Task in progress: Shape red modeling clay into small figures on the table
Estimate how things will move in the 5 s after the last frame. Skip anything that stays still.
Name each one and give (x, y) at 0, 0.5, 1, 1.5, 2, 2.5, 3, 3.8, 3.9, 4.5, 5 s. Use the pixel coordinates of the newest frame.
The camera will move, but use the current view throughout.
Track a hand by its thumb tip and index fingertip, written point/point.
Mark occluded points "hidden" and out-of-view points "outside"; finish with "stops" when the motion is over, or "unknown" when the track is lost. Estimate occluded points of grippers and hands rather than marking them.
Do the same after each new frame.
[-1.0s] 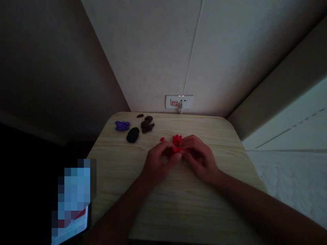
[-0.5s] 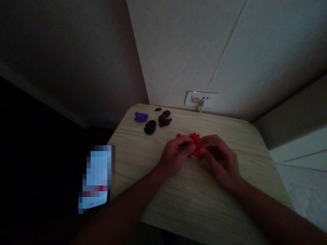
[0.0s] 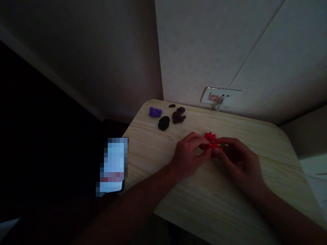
left hand: (212, 149)/(213, 148) (209, 149)/(211, 147) (209, 148)/(207, 145) (212, 146)/(210, 144) (212, 142)/(209, 141) (218, 150)/(211, 143) (216, 147)/(210, 145) (215, 149)/(214, 142) (214, 148)/(213, 145) (215, 145)/(208, 149) (220, 150)/(212, 153)
right hand: (214, 150)/(214, 142) (208, 155)/(211, 146) (210, 153)/(213, 146) (213, 150)/(216, 144) (215, 148)/(218, 142) (215, 148)/(215, 140) (219, 147)/(213, 136) (218, 147)/(216, 145) (216, 147)/(215, 147) (212, 152)/(212, 142) (216, 151)/(214, 148)

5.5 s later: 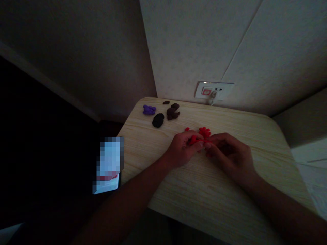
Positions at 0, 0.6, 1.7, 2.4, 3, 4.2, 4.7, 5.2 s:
red clay lump: (197, 140) (201, 138) (204, 139) (203, 147) (208, 151) hidden (229, 138) hidden
left hand: (208, 143)/(204, 145) (210, 143)/(206, 138) (205, 141)/(198, 131) (207, 140)/(208, 136) (208, 148)/(205, 131) (185, 129)/(186, 127) (191, 129)/(191, 129) (232, 144)/(226, 148)
right hand: (205, 147)/(207, 142) (206, 145)/(205, 136) (204, 146)/(203, 132) (200, 151)/(199, 135) (204, 152)/(197, 144) (230, 121)/(230, 141) (221, 126)/(212, 138) (237, 129)/(223, 145)

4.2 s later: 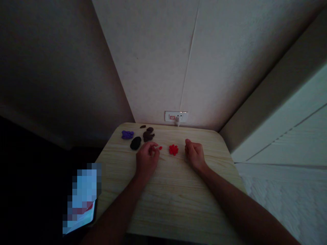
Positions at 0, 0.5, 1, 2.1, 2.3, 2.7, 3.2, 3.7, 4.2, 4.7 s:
red clay lump: hidden (188, 152) hidden hidden (182, 127) (167, 136) (154, 144) hidden hidden hidden
left hand: (158, 149)/(158, 147) (162, 148)/(163, 148) (189, 156)/(185, 160) (152, 134)/(156, 138) (154, 135)/(157, 138) (152, 134)/(159, 133) (153, 134)/(157, 137) (149, 131)/(152, 147) (164, 145)/(168, 147) (162, 143)/(167, 143)
right hand: (187, 139)/(190, 154) (180, 144)/(178, 153) (188, 145)/(183, 158) (169, 117)/(172, 118) (178, 113)/(180, 127) (152, 136)/(153, 139) (162, 126)/(161, 133) (160, 135)/(159, 140) stops

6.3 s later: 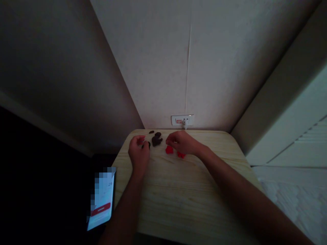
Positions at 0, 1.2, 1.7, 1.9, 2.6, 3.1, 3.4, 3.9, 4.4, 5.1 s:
black clay oval piece: (148, 145) (161, 162) (173, 153) (170, 154) (177, 161) (176, 161) (171, 158) (172, 164) (173, 164) (173, 167)
black clay piece: hidden hidden (183, 157) (183, 158) (183, 160) (183, 164) (183, 161) (181, 162) (182, 170) (184, 173)
left hand: (145, 141)/(144, 137) (161, 159)/(163, 158) (172, 149)/(176, 150) (169, 149)/(174, 148) (178, 157)/(181, 156) (181, 161)/(179, 159) (178, 161)/(176, 154) (184, 165)/(183, 162) (181, 165)/(182, 165) (185, 167)/(185, 171)
right hand: (168, 142)/(168, 147) (159, 165)/(159, 160) (184, 157)/(182, 151) (183, 160)/(183, 152) (182, 164)/(185, 159) (181, 167)/(186, 164) (184, 163)/(186, 157) (181, 167)/(184, 162) (182, 165)/(184, 167) (183, 170)/(185, 169)

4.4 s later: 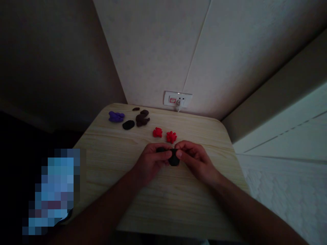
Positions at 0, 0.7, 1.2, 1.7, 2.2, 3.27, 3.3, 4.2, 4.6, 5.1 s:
black clay piece: (174, 158) (176, 162) (177, 151) (177, 155) (172, 147) (175, 146) (176, 146) (175, 146) (174, 150) (174, 144)
left hand: (173, 152)/(173, 152) (178, 155)/(176, 159) (174, 146)/(173, 149) (177, 154)/(176, 154) (171, 149)/(172, 149) (174, 149)/(172, 148) (174, 149)/(173, 149) (173, 149)/(172, 147) (175, 156)/(174, 154) (175, 150)/(171, 146)
right hand: (176, 153)/(176, 155) (177, 159)/(178, 157) (176, 156)/(177, 147) (180, 155)/(178, 154) (175, 154)/(174, 147) (177, 157)/(177, 149) (176, 157)/(177, 150) (176, 156)/(177, 154) (179, 157)/(176, 160) (175, 152)/(174, 145)

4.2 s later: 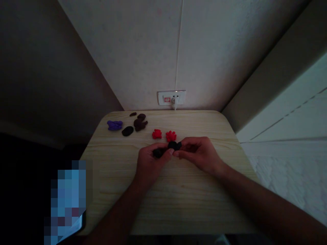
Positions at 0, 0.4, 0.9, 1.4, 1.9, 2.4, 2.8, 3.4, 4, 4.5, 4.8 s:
black clay oval piece: (158, 152) (160, 153) (158, 153) (134, 142) (144, 146) (142, 144) stops
black clay piece: (174, 146) (173, 151) (173, 144) (177, 144) (173, 145) (178, 135) (176, 141) (176, 137) (179, 149) stops
left hand: (172, 149)/(172, 147) (175, 156)/(174, 154) (175, 150)/(171, 146) (140, 139)/(140, 138) (155, 138)/(152, 134) (180, 140)/(176, 136) (173, 142)/(176, 142) (179, 141)/(177, 136) (179, 143)/(180, 145) (183, 144)/(182, 146) (181, 142)/(181, 146)
right hand: (175, 156)/(177, 153) (177, 157)/(177, 160) (174, 152)/(173, 145) (178, 146)/(177, 154) (175, 147)/(173, 145) (181, 138)/(178, 142) (175, 147)/(177, 149) (180, 140)/(181, 148) (180, 142)/(180, 145) (180, 139)/(182, 145) (179, 142)/(182, 145)

